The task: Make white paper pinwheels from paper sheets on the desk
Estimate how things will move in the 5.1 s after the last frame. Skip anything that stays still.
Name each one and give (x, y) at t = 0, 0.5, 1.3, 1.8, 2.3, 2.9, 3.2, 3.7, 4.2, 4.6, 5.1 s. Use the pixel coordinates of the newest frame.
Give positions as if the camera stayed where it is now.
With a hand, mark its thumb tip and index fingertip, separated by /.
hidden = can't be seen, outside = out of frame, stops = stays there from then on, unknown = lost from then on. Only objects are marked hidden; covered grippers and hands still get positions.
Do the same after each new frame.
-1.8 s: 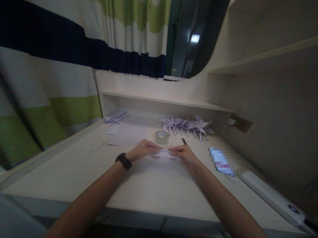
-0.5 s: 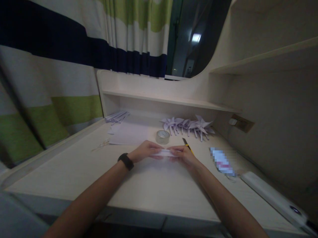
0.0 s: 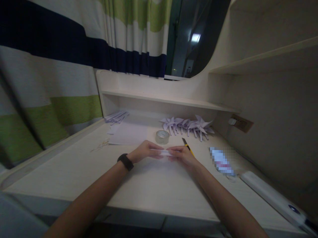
left hand: (163, 154)/(165, 150) (163, 153)/(165, 152) (161, 154)/(164, 151) (161, 155)/(164, 153) (163, 156)/(165, 155) (163, 157)/(164, 156) (162, 156)/(163, 155) (162, 155)/(159, 160) (161, 158)/(163, 159) (163, 157)/(167, 149) (159, 153)/(158, 153)

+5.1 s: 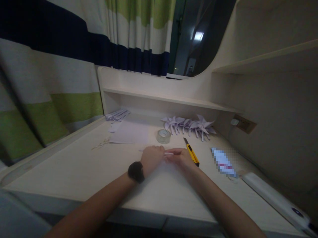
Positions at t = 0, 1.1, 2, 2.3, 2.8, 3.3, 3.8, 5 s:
white rolled paper stick: (164, 153) (152, 132) (153, 133) (153, 134) (154, 134) (153, 131) (150, 131) (163, 139)
yellow utility knife: (192, 153) (184, 157) (180, 133) (177, 131) (175, 131) (177, 131) (168, 137) (189, 149)
left hand: (160, 152)/(160, 152) (155, 135)/(153, 136) (154, 134)/(152, 135) (155, 134)/(152, 135) (155, 134)/(152, 136) (153, 134)/(151, 136) (152, 135)/(151, 136) (172, 146)/(173, 146)
right hand: (168, 154)/(166, 151) (175, 147)/(179, 146) (169, 134)/(169, 134) (165, 134)/(167, 135) (164, 133)/(165, 134) (169, 130)/(170, 130) (162, 137)/(166, 140) (186, 149)/(188, 149)

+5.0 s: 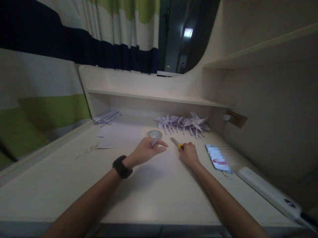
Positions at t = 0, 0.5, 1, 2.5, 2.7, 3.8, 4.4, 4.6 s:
white rolled paper stick: (155, 141) (152, 143) (156, 145) (162, 149) (162, 149) (163, 152) stops
yellow utility knife: (183, 149) (184, 150) (188, 157) stops
left hand: (165, 148)/(166, 148) (163, 150)/(163, 149) (164, 153)/(166, 152) (160, 147)/(158, 155) (160, 147)/(160, 152) (162, 152)/(162, 157) (161, 151)/(163, 155) (161, 151)/(163, 154)
right hand: (180, 148)/(183, 148) (179, 146)/(180, 144) (165, 149)/(166, 150) (169, 146)/(175, 138) (170, 147)/(173, 139) (165, 151)/(166, 152) (165, 151)/(165, 152) (165, 151)/(166, 149)

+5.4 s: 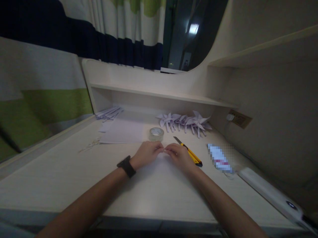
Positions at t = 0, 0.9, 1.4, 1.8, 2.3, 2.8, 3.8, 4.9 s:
left hand: (163, 149)/(163, 151) (163, 148)/(165, 144) (164, 146)/(165, 145) (166, 149)/(169, 146) (166, 150)/(171, 147) (166, 150)/(169, 148) (160, 152)/(161, 156) (157, 155)/(158, 158)
right hand: (167, 151)/(164, 152) (168, 148)/(168, 147) (170, 146)/(170, 145) (169, 149)/(167, 146) (169, 151)/(167, 149) (169, 151)/(167, 150) (169, 157)/(169, 159) (168, 158)/(170, 163)

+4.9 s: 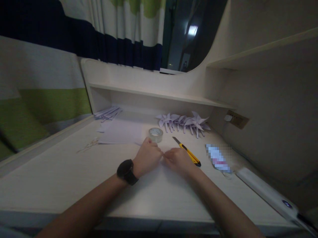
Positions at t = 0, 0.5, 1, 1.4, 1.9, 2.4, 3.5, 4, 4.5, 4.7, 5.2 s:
white rolled paper stick: (160, 153) (159, 153) (159, 153) (160, 154) (150, 142) (160, 151) hidden hidden (126, 150) (126, 149) (138, 150)
small white paper square: (158, 167) (158, 167) (158, 167) (158, 167) (158, 167) (158, 167) (160, 165) (160, 165) (157, 161) (158, 157) (161, 153)
left hand: (157, 155)/(157, 158) (157, 155)/(159, 158) (159, 155)/(160, 158) (159, 155)/(159, 159) (159, 147)/(161, 145) (162, 152)/(162, 152) (157, 160)/(157, 163) (158, 160)/(159, 163) (155, 146)/(154, 148) (155, 143)/(152, 146) (159, 154)/(157, 158)
right hand: (167, 158)/(169, 163) (164, 157)/(165, 159) (165, 158)/(167, 162) (166, 158)/(168, 163) (166, 147)/(163, 151) (166, 151)/(165, 155) (167, 163)/(167, 169) (165, 163)/(164, 167) (165, 161)/(163, 157) (164, 154)/(163, 150) (164, 151)/(161, 155)

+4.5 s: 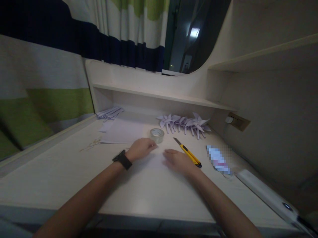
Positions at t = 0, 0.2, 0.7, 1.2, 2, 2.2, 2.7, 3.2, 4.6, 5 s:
white rolled paper stick: (127, 150) (128, 149) (140, 150) (152, 151) hidden hidden hidden hidden (153, 162) (154, 162)
yellow utility knife: (189, 153) (189, 153) (189, 153) (189, 153) (196, 159) (199, 169) (195, 170) stops
small white paper square: (158, 161) (159, 157) (162, 153) (164, 154) (164, 155) (163, 155) (166, 153) stops
left hand: (156, 147)/(155, 149) (156, 144)/(153, 146) (159, 154)/(158, 158) (159, 155)/(159, 156) (158, 165)/(161, 164) (159, 167)/(161, 166) (159, 167)/(162, 168) (161, 167)/(160, 169) (160, 168)/(156, 167) (160, 168)/(157, 167)
right hand: (165, 162)/(164, 157) (164, 154)/(163, 150) (164, 152)/(162, 155) (171, 150)/(172, 154) (193, 161)/(186, 151) (195, 173)/(182, 163) (195, 174)/(179, 167) (195, 174)/(178, 167) (195, 176)/(177, 169) (195, 175)/(178, 169)

